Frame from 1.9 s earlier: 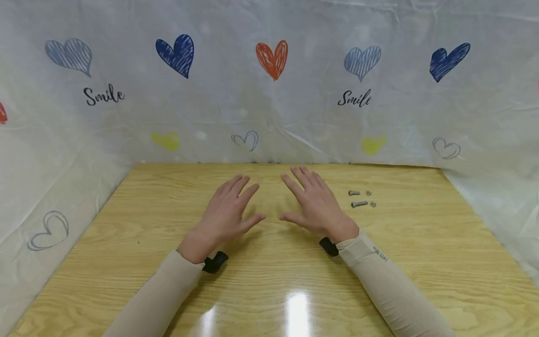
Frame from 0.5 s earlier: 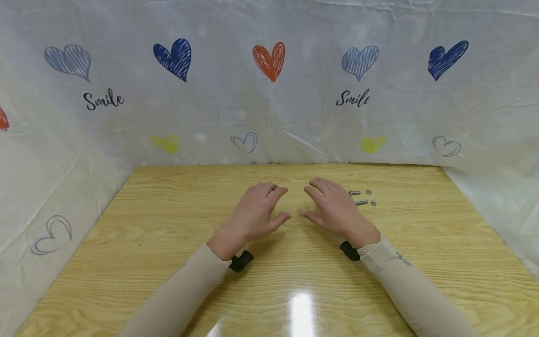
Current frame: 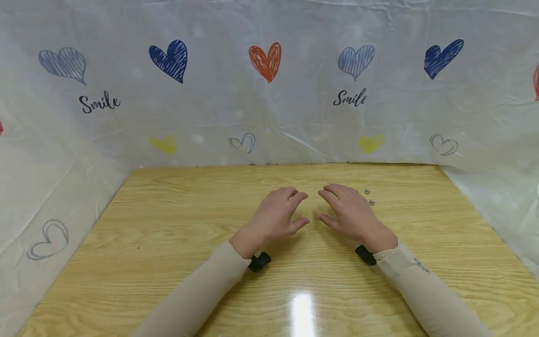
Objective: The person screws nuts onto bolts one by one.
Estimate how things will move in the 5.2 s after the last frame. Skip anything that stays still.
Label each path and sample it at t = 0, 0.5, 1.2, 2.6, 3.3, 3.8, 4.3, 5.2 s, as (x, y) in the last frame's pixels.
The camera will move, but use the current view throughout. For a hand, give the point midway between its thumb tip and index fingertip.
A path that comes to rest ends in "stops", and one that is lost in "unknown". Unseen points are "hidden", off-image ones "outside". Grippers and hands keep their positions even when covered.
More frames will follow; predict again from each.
left hand: (290, 207) (305, 207) (318, 208) (336, 209) (339, 203) (337, 206) (336, 205) (327, 203)
right hand: (302, 203) (315, 205) (330, 206) (348, 201) (351, 200) (352, 203) (353, 203) (350, 199)

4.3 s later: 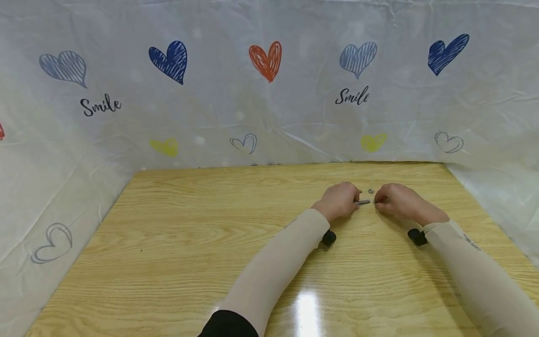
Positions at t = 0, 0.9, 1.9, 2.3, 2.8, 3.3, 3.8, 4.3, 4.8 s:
long silver bolt: (362, 202) (352, 205) (341, 208) (335, 208) (326, 207) (312, 208) (300, 204) (293, 202) (291, 202)
small silver hex nut: (376, 202) (373, 200) (361, 201) (350, 202) (342, 204) (335, 204) (326, 204) (320, 204) (315, 205)
left hand: (339, 205) (330, 203) (319, 206) (312, 206) (304, 206) (291, 207) (278, 205) (272, 203) (270, 202)
right hand: (356, 203) (353, 199) (341, 201) (331, 202) (324, 203) (317, 204) (309, 204) (303, 205) (298, 205)

